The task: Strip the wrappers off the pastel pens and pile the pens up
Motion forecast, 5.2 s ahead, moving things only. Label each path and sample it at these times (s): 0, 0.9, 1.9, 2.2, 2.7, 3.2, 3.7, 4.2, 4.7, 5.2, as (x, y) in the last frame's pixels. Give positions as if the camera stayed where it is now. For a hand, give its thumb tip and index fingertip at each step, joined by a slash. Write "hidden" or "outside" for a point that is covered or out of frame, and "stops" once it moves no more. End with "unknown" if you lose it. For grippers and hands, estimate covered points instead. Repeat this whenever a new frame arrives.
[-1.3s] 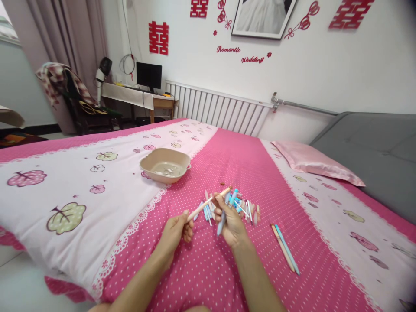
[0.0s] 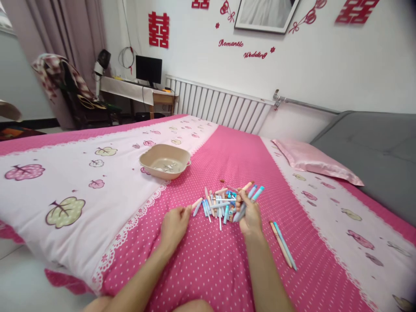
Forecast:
lavender-blue pen: (245, 203) (217, 207) (210, 203) (212, 204) (209, 203) (210, 203) (216, 199) (250, 190) hidden hidden
turquoise-tipped pen: (250, 202) (222, 208) (224, 205) (226, 204) (228, 203) (228, 202) (234, 204) (253, 202) (226, 201) (221, 200)
left hand: (191, 206)/(190, 217) (200, 229)/(199, 219) (205, 221)/(204, 218) (206, 221)/(208, 224) (203, 217)/(197, 213) (200, 213)/(198, 212) (193, 207)/(199, 222) (191, 207)/(193, 220) (202, 219)/(203, 217) (205, 222)/(207, 215)
right hand: (241, 189)/(239, 191) (208, 206)/(211, 210) (208, 202)/(209, 206) (210, 202)/(213, 209) (214, 199)/(211, 197) (213, 201)/(210, 198) (224, 194)/(223, 193) (244, 190)/(244, 193) (217, 200)/(216, 201) (216, 199)/(214, 203)

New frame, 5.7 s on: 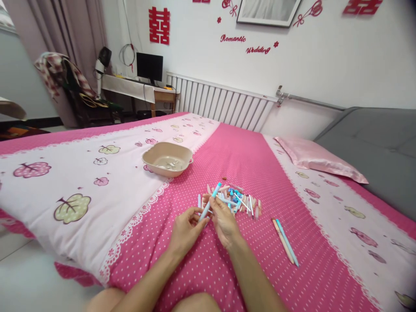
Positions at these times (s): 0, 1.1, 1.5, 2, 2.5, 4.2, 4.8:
turquoise-tipped pen: (211, 201) (213, 198) (212, 200) (218, 195) (260, 187) hidden hidden
light blue pen: (287, 242) (287, 242) (287, 242) (287, 242) (287, 242) (279, 224) (197, 196)
peach pen: (283, 242) (283, 242) (283, 242) (283, 242) (283, 242) (282, 220) (203, 191)
left hand: (208, 219)/(207, 214) (207, 215)/(201, 208) (199, 206)/(205, 215) (197, 204)/(200, 220) (196, 205)/(197, 218) (191, 210)/(192, 209) (201, 213)/(201, 213)
right hand: (211, 197)/(206, 197) (215, 197)/(210, 195) (215, 197)/(210, 195) (227, 191)/(223, 189) (257, 186)/(252, 186) (270, 215)/(268, 216) (198, 194)/(195, 196)

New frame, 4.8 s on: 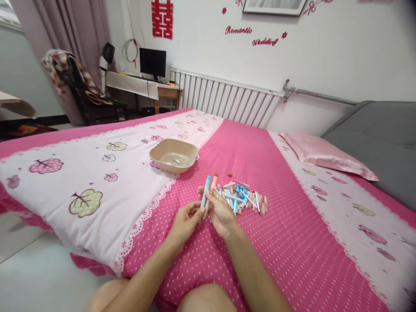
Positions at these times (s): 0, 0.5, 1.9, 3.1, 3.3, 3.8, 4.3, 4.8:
light blue pen: (205, 192) (214, 195) (213, 194) (261, 183) (237, 183) hidden hidden hidden
peach pen: (213, 187) (229, 188) (233, 185) (267, 188) (242, 189) (225, 197) (223, 199) (212, 195)
left hand: (209, 209)/(209, 208) (214, 212)/(214, 209) (198, 197)/(202, 211) (196, 199)/(196, 207) (202, 203)/(200, 202) (210, 217)/(210, 208) (213, 213)/(210, 209) (207, 210)/(205, 211)
right hand: (206, 190)/(204, 192) (210, 193)/(212, 195) (218, 190)/(213, 187) (258, 180)/(256, 183) (233, 183)/(230, 187) (215, 197)/(219, 205) (221, 189)/(216, 195) (211, 192)/(208, 192)

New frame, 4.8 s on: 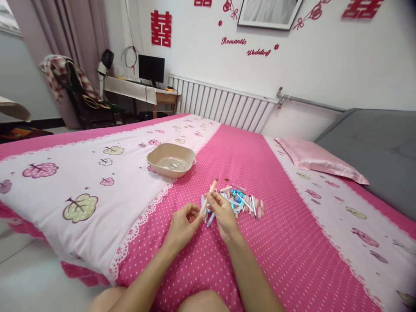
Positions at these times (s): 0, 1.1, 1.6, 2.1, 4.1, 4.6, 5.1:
left hand: (204, 214)/(202, 215) (205, 210)/(200, 209) (206, 212)/(199, 206) (198, 203)/(201, 221) (231, 198)/(214, 183) (235, 188)/(230, 177) (192, 204)/(188, 190)
right hand: (208, 196)/(205, 196) (216, 194)/(212, 190) (215, 194)/(211, 191) (226, 189)/(222, 187) (237, 193)/(245, 190) (241, 187)/(246, 180) unknown

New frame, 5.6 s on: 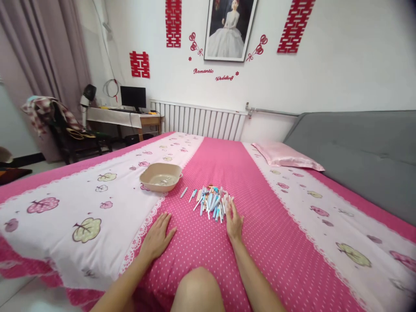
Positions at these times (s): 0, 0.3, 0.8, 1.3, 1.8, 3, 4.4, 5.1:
left hand: (174, 229)/(171, 216) (174, 227)/(171, 215) (175, 225)/(172, 214) (175, 225)/(173, 214) (176, 225)/(172, 214) (174, 227)/(172, 215) (176, 205)/(170, 201) (204, 191)/(195, 187)
right hand: (228, 209)/(231, 200) (254, 248)/(260, 236) (269, 273)/(273, 256) (265, 264)/(266, 251) (266, 273)/(267, 251) unknown

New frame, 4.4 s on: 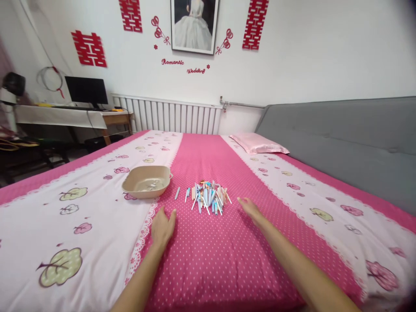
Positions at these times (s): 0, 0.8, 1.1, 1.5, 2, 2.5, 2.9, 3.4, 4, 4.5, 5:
left hand: (173, 210)/(164, 207) (197, 189)/(187, 186) (211, 187)/(201, 183) (206, 187)/(201, 182) (204, 183)/(201, 180) (202, 183)/(194, 185) (208, 182)/(200, 180) (201, 180)/(198, 180) (210, 197)/(205, 195) (203, 190)/(197, 185) (201, 199)/(194, 202)

